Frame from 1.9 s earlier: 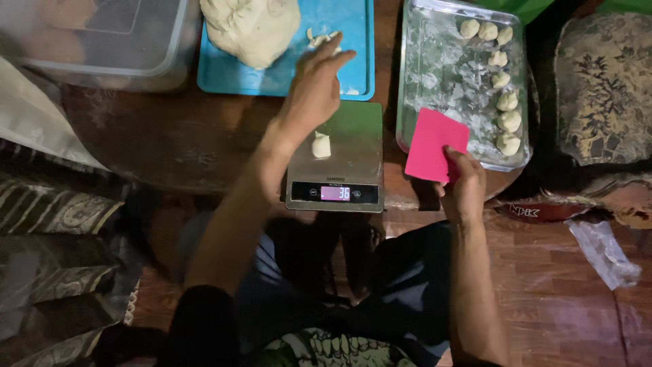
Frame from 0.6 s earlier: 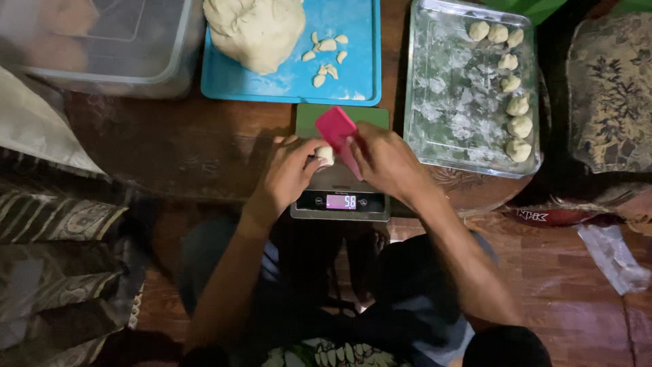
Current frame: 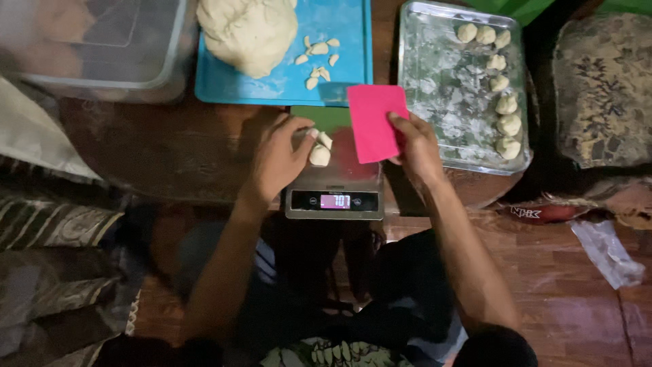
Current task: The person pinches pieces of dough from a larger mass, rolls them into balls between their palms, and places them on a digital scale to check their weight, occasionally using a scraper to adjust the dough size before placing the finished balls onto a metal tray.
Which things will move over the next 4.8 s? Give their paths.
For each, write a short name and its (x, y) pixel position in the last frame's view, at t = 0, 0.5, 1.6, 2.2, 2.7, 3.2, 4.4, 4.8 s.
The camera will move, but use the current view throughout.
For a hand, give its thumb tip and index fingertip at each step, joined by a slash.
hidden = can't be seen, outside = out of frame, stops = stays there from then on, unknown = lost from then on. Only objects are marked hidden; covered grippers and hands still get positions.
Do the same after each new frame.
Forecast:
pink plastic dough scraper: (378, 122) (422, 148) (415, 154) (413, 155) (419, 151) stops
small dough ball: (320, 156) (320, 156) (322, 157) (323, 156) (323, 156) (323, 156) (280, 136) (292, 144)
tiny dough scrap: (324, 140) (342, 65) hidden hidden hidden hidden hidden hidden
left hand: (317, 141)/(314, 131) (347, 76)/(349, 75) (324, 173)/(331, 149) (333, 67)/(331, 64) (325, 42)/(324, 68) (320, 146)/(318, 154) (255, 111)/(282, 128) (285, 117)/(308, 137)
right hand: (388, 121)/(384, 125) (430, 168)/(437, 160) (424, 163)/(430, 158) (426, 164)/(428, 160) (431, 161)/(433, 157) (423, 161)/(427, 156) (427, 161)/(431, 158) (427, 162)/(432, 159)

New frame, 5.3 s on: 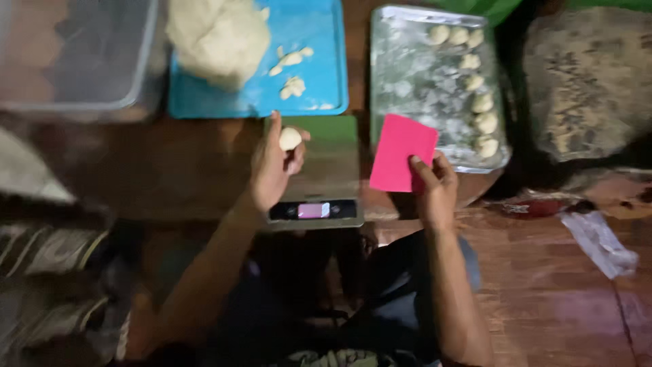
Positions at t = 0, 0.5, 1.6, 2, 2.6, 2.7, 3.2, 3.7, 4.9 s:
pink plastic dough scraper: (403, 154) (452, 157) (447, 137) (389, 145) (379, 142) (370, 138) (357, 133) (350, 139) (378, 145)
small dough ball: (289, 139) (434, 56) (447, 58) stops
left hand: (282, 118)/(312, 139) (441, 63)/(446, 50) (315, 38)/(319, 39) (250, 53)/(248, 12) (227, 30)/(233, 23) (225, 16)/(228, 11) (199, 0)/outside (170, 54)/(182, 31) (276, 142)/(287, 126)
right hand: (410, 162)/(415, 160) (464, 170)/(464, 164) (456, 158)/(461, 156) (402, 160)/(406, 160) (390, 157)/(393, 154) (385, 151)/(388, 149) (369, 145)/(373, 137) (362, 152)/(365, 144) (391, 141)/(397, 128)

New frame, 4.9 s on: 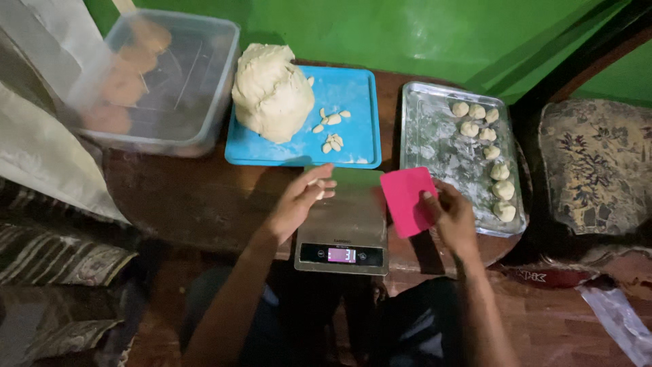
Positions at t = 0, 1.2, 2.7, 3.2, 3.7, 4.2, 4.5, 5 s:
pink plastic dough scraper: (411, 201) (441, 202) stops
small dough ball: hidden hidden hidden (366, 121) (369, 151) (374, 183) (376, 204) (371, 204)
left hand: (323, 189)/(332, 175) (369, 196)/(344, 157) (288, 119)/(284, 93) (290, 119)/(288, 91) (358, 136)/(362, 108) (331, 164)/(315, 139) (337, 215)/(343, 195) (299, 198)/(308, 191)
right hand: (425, 199)/(430, 188) (376, 188)/(346, 171) (311, 82)/(315, 83) (374, 103)/(360, 109) (370, 147)/(358, 132) (356, 194)/(356, 176) (387, 171)/(371, 191) (368, 207)/(360, 195)

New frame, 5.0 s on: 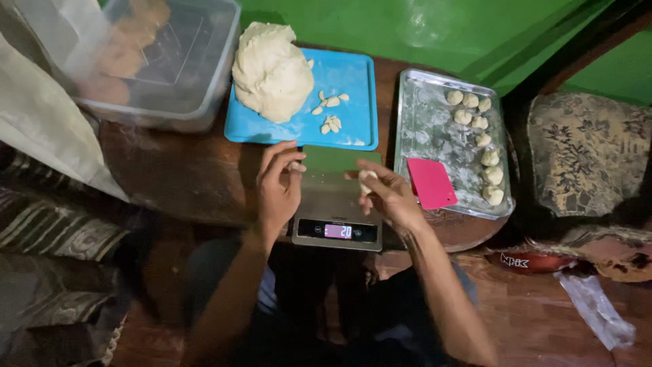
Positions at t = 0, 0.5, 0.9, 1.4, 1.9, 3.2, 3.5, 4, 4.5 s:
small dough ball: (367, 180) (352, 180) (365, 187) (383, 196) (401, 205) (396, 216) (367, 190) (343, 186) (343, 186)
left hand: (297, 172)/(306, 165) (297, 172)/(308, 169) (294, 172)/(301, 163) (296, 174)/(299, 164) (298, 175)/(304, 165) (289, 169)/(294, 175) (294, 170)/(301, 163) stops
right hand: (365, 182)/(357, 172) (350, 187)/(345, 174) (381, 236)/(371, 227) (375, 259)/(365, 249) (402, 183)/(386, 196) (393, 211)/(384, 202) (361, 201)/(364, 184) (373, 177)/(369, 191) (444, 185)/(434, 183)

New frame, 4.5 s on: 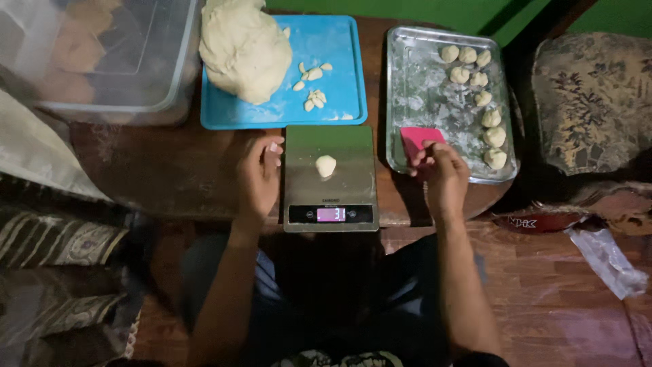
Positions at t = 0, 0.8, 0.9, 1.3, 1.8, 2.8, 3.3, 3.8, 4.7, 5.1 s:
pink plastic dough scraper: (426, 150) (425, 153) (425, 151) (427, 150) (397, 131) (329, 151) (368, 131) (413, 149) (411, 151) (392, 156)
tiny dough scrap: hidden hidden hidden hidden hidden hidden hidden (365, 139) (335, 78) (335, 78)
left hand: (273, 157)/(282, 146) (287, 157)/(297, 146) (293, 156)/(300, 147) (279, 98)/(289, 92) (300, 79)/(306, 79) (326, 182)/(326, 176) (309, 147)/(309, 140) (358, 146)/(367, 145) (303, 92)/(299, 109) (301, 161)/(302, 150)
right hand: (436, 152)/(426, 151) (429, 155)/(443, 148) (416, 158)/(441, 150) (428, 161)/(443, 143) (407, 129)/(413, 126) (340, 173)/(336, 159) (388, 130)/(381, 130) (434, 159)/(428, 157) (431, 158)/(427, 158) (413, 158)/(410, 154)

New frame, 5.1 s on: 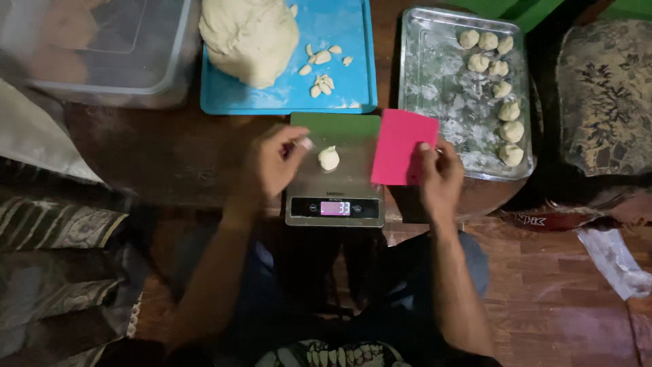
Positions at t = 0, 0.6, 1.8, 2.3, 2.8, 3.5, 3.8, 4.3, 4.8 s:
pink plastic dough scraper: (404, 148) (395, 152) (382, 152) (388, 155) (364, 158) (344, 124) (401, 132) (422, 144) (425, 146)
small dough ball: (329, 158) (332, 157) (316, 164) (330, 154) stops
left hand: (306, 149)/(308, 137) (327, 168)/(341, 159) (305, 145)/(310, 133) (331, 172)/(336, 152) (331, 173)/(338, 159) (327, 164)/(327, 154) (330, 145)/(331, 134) (324, 82)/(353, 64) (337, 134)/(340, 113)
right hand: (426, 150)/(423, 145) (418, 156)/(418, 145) (397, 152)/(396, 138) (406, 154)/(404, 139) (373, 158)/(374, 143) (353, 118)/(357, 115) (421, 133)/(414, 132) (444, 145)/(441, 154) (445, 146)/(441, 148)

